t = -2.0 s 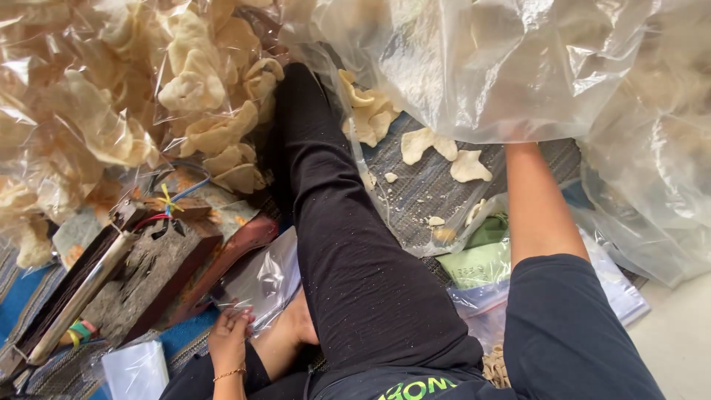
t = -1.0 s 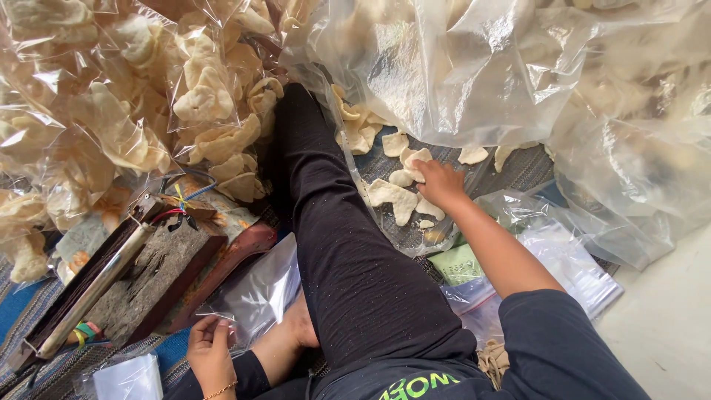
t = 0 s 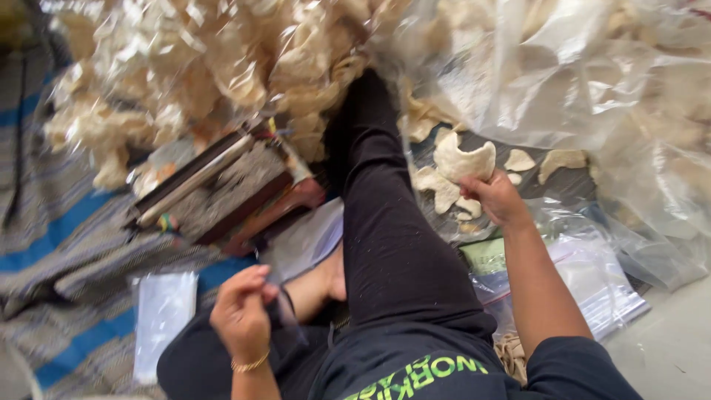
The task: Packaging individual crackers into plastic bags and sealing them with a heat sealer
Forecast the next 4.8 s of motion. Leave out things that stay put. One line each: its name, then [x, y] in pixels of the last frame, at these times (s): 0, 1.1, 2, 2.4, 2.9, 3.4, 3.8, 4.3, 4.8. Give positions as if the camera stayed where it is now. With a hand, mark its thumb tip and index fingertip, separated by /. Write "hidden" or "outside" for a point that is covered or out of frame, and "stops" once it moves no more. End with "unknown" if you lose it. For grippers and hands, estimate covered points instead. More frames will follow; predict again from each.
small clear plastic bag: [284, 311] [342, 296] [345, 314] [330, 308] [320, 305] [320, 278] [333, 291] [355, 300] [356, 300]
curved pale cracker: [463, 159] [342, 274] [347, 317] [327, 304] [320, 312] [319, 295] [336, 304] [354, 320] [355, 320]
long curved pale cracker: hidden [502, 194] [488, 186] [468, 188] [471, 193] [434, 159] [332, 244] [360, 267] [367, 244]
left hand: [254, 285]/[260, 286] [334, 290]/[338, 263] [338, 301]/[336, 280] [308, 293]/[306, 268] [310, 297]/[298, 267] [308, 284]/[296, 250] [330, 292]/[320, 258] [356, 311]/[347, 270] [353, 308]/[339, 268]
right hand: [461, 183]/[462, 183] [351, 286]/[344, 268] [455, 211]/[471, 178] [471, 194]/[471, 181] [474, 196]/[477, 182] [459, 148]/[457, 142] [367, 210]/[357, 211] [396, 226]/[377, 234] [404, 218]/[388, 209]

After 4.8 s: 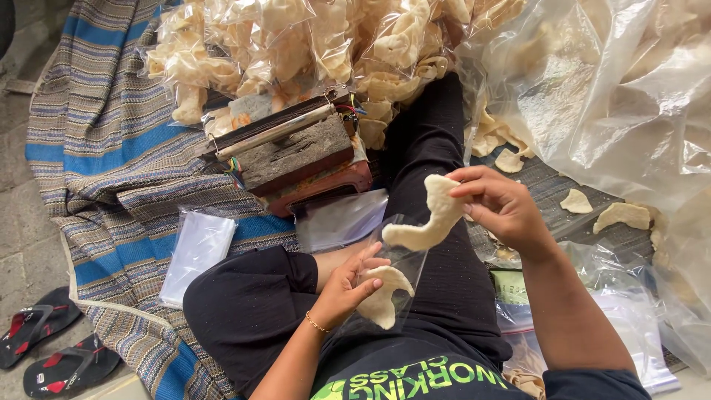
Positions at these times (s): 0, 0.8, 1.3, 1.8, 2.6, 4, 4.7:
small clear plastic bag: [388, 278] [384, 292] [378, 300] [391, 280] [352, 250] [378, 241] [389, 284]
curved pale cracker: [383, 294] [376, 307] [368, 319] [371, 310] [359, 281] [362, 265] [369, 313]
long curved pale cracker: [430, 219] [400, 254] [384, 291] [385, 274] [355, 233] [380, 247] [382, 297]
flat pale cracker: [501, 228] [501, 228] [501, 228] [510, 210] [519, 193] [403, 214] [383, 261]
left hand: [384, 284]/[380, 244] [390, 281]/[387, 249] [376, 262]/[383, 238] [389, 297]/[384, 280] [351, 276]/[347, 235] [372, 278]/[361, 231] [386, 325]/[377, 270]
right hand: [461, 211]/[449, 199] [413, 242]/[400, 239] [395, 278]/[397, 275] [457, 209]/[449, 204] [517, 200]/[523, 199] [444, 206]/[436, 206] [403, 246]/[393, 247]

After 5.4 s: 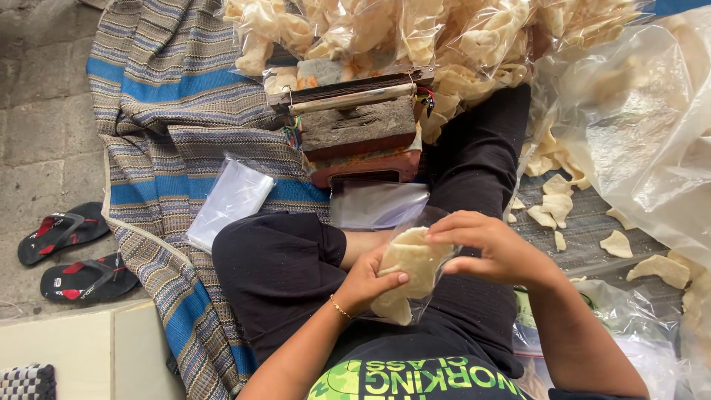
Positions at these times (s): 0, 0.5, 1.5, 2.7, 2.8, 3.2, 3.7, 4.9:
small clear plastic bag: [411, 270] [400, 296] [414, 236] [412, 212] [410, 212] [380, 172] [363, 156] [369, 205]
curved pale cracker: [392, 300] [386, 323] [400, 270] hidden hidden hidden [366, 180] hidden
long curved pale cracker: [413, 272] [406, 305] [413, 249] hidden hidden hidden [361, 150] hidden
flat pale cracker: [418, 241] [406, 278] [423, 218] [409, 210] [407, 209] [379, 155] [361, 122] hidden
left hand: [417, 276]/[417, 256] [415, 289]/[426, 267] [415, 214]/[418, 201] [381, 204]/[386, 194] [378, 201]/[383, 198] [346, 149]/[349, 156] [327, 123]/[327, 125] [360, 190]/[360, 188]
right hand: [439, 264]/[428, 247] [423, 275]/[430, 279] [458, 206]/[446, 209] [452, 221]/[451, 216] [447, 216]/[444, 214] [408, 140]/[406, 140] [386, 102]/[387, 106] [376, 179]/[375, 179]

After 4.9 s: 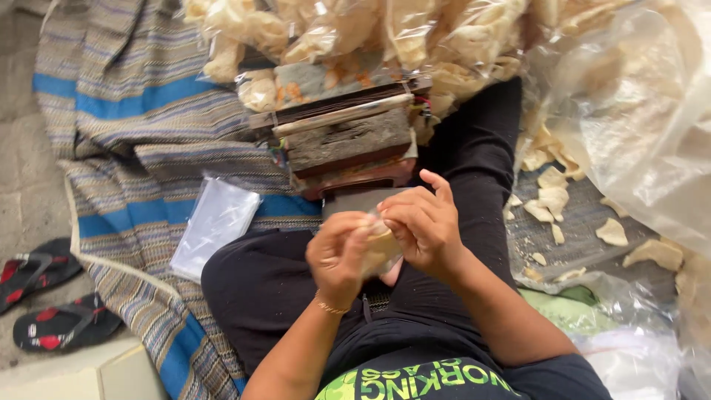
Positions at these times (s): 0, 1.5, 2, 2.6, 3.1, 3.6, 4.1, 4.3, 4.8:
small clear plastic bag: [378, 244] [437, 314] hidden hidden hidden hidden hidden hidden hidden
small clear plastic bag: hidden hidden [378, 207] [378, 207] [379, 208] [401, 208] [402, 217] [402, 229] [393, 247]
large curled pale cracker: hidden hidden hidden [558, 143] [558, 143] [558, 151] [560, 201] [566, 192] [586, 171]
left hand: [366, 227]/[365, 225] [443, 345]/[436, 291] [374, 227]/[375, 223] [365, 229]/[352, 208] [344, 223]/[339, 199] [362, 222]/[367, 225] [371, 228]/[370, 224] [370, 233]/[370, 237] [352, 242]/[353, 238]
right hand: [384, 218]/[382, 215] [472, 343]/[447, 307] [531, 225]/[512, 183] outside/[504, 399] [544, 185]/[546, 176] [536, 167]/[540, 167] [561, 219]/[557, 218] [560, 202]/[557, 202] [574, 192]/[567, 190]

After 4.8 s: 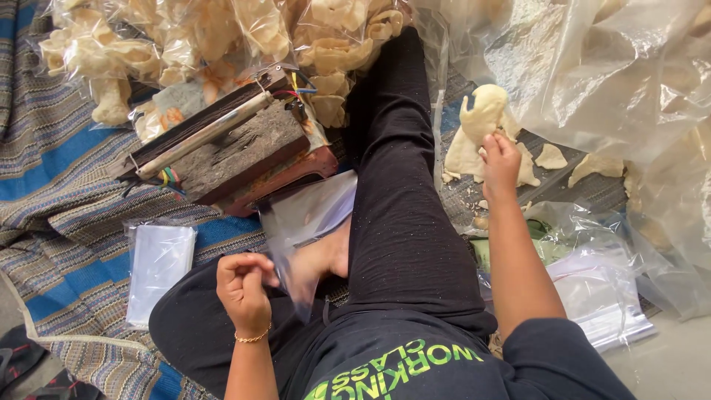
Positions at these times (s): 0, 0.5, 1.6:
small clear plastic bag: [293, 261] [354, 236] [313, 247]
large curled pale cracker: [484, 116] [368, 180] [334, 241]
left hand: [258, 266]/[254, 263] [353, 241]/[355, 228] [324, 247]/[320, 224]
right hand: [486, 138]/[480, 137] [395, 199]/[382, 189] [362, 267]/[392, 204]

